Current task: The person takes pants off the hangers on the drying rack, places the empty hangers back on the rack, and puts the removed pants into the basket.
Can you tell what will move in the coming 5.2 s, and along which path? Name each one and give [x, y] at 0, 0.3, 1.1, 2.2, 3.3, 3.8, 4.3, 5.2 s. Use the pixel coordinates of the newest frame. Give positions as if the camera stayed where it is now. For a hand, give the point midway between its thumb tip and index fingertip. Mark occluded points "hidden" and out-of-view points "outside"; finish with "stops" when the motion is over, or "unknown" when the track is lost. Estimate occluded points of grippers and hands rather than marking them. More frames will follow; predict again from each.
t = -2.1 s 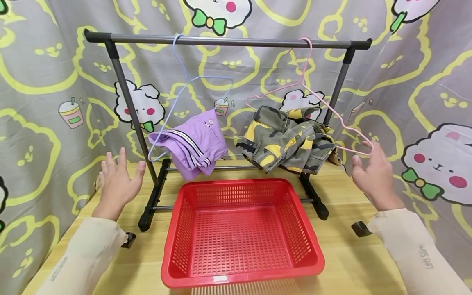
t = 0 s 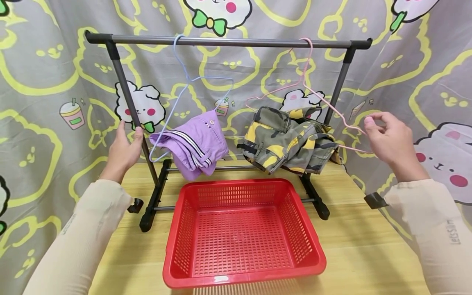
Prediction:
camouflage pants: [288, 142] [288, 142] [288, 142] [288, 142] [291, 141] [292, 140] [292, 140] [298, 143]
left hand: [126, 122] [129, 119] [139, 122] [141, 132] stops
right hand: [371, 119] [359, 117] [339, 126] [344, 122] [350, 119] [352, 120] [353, 119] [356, 116]

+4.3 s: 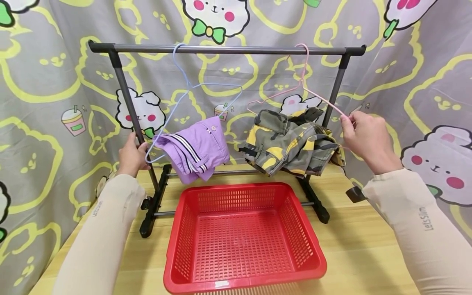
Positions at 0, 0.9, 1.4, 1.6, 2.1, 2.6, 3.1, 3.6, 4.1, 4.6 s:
pink clothes hanger: [304, 89] [306, 86] [309, 83] [311, 81] [312, 79] [312, 78] [311, 78] [308, 78] [306, 78] [305, 80]
left hand: [142, 139] [142, 139] [142, 138] [140, 137] [133, 141] [138, 145] [141, 143] [135, 139] [133, 127] [141, 120]
right hand: [348, 122] [351, 119] [355, 117] [358, 117] [358, 117] [359, 117] [360, 118] [361, 118] [359, 118] [359, 121]

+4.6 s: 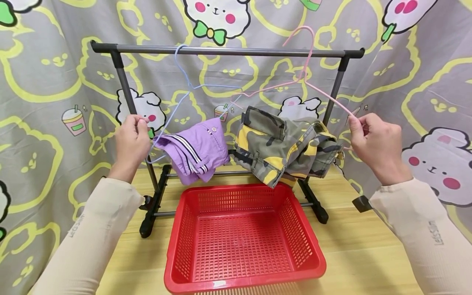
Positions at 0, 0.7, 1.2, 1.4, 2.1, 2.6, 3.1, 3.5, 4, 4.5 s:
pink clothes hanger: [305, 82] [303, 88] [303, 90] [301, 92] [299, 96] [296, 100] [291, 104] [290, 105] stops
camouflage pants: [285, 147] [285, 152] [285, 155] [284, 156] [282, 160] [281, 164] [277, 168] [278, 170] stops
left hand: [142, 120] [157, 128] [181, 133] [188, 135] [210, 139] [222, 137] [229, 142] [231, 143] [235, 146] [239, 144]
right hand: [357, 123] [358, 127] [357, 130] [356, 131] [355, 136] [353, 139] [349, 141] [349, 143] stops

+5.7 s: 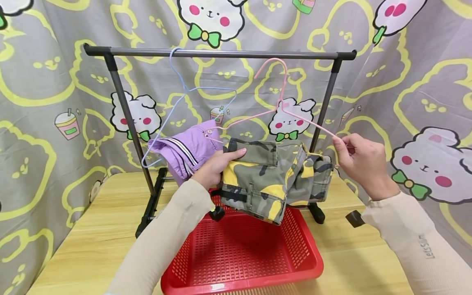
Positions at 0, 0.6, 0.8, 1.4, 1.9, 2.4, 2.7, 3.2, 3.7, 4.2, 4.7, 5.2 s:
pink clothes hanger: [282, 111] [281, 112] [284, 111] [289, 112] [289, 117] [289, 117] [290, 117] [282, 130] [284, 127] [287, 129] [285, 126] [290, 130]
right hand: [340, 144] [339, 144] [341, 145] [343, 147] [334, 149] [334, 162] [338, 160] [345, 163] [346, 169] [339, 174] [333, 178] [334, 184]

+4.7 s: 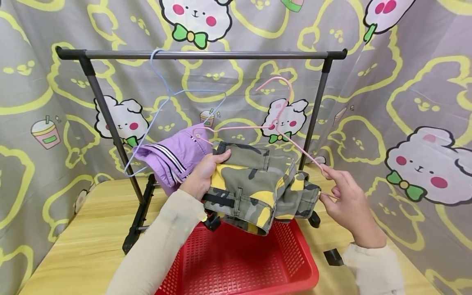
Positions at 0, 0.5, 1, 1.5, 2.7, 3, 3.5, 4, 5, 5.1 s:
pink clothes hanger: [275, 129] [281, 133] [282, 133] [283, 135] [282, 134] [280, 136] stops
right hand: [326, 182] [327, 188] [324, 192] [322, 194] [323, 192] [320, 193] [320, 193] [320, 195] [323, 195] [324, 194]

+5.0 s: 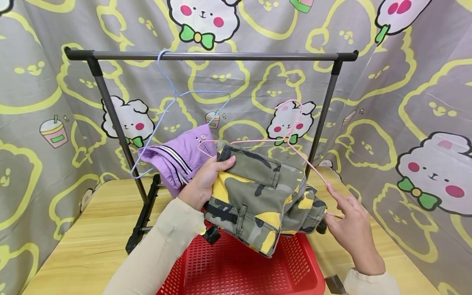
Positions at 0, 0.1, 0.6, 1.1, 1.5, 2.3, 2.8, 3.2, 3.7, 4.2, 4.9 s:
left hand: [237, 158] [237, 158] [238, 158] [237, 156] [236, 156] [237, 154] [233, 150] [228, 148] [221, 147] [218, 145] [214, 146]
right hand: [331, 200] [332, 200] [329, 198] [327, 195] [330, 194] [331, 185] [328, 186] [329, 185] [331, 187] [330, 188] [339, 191]

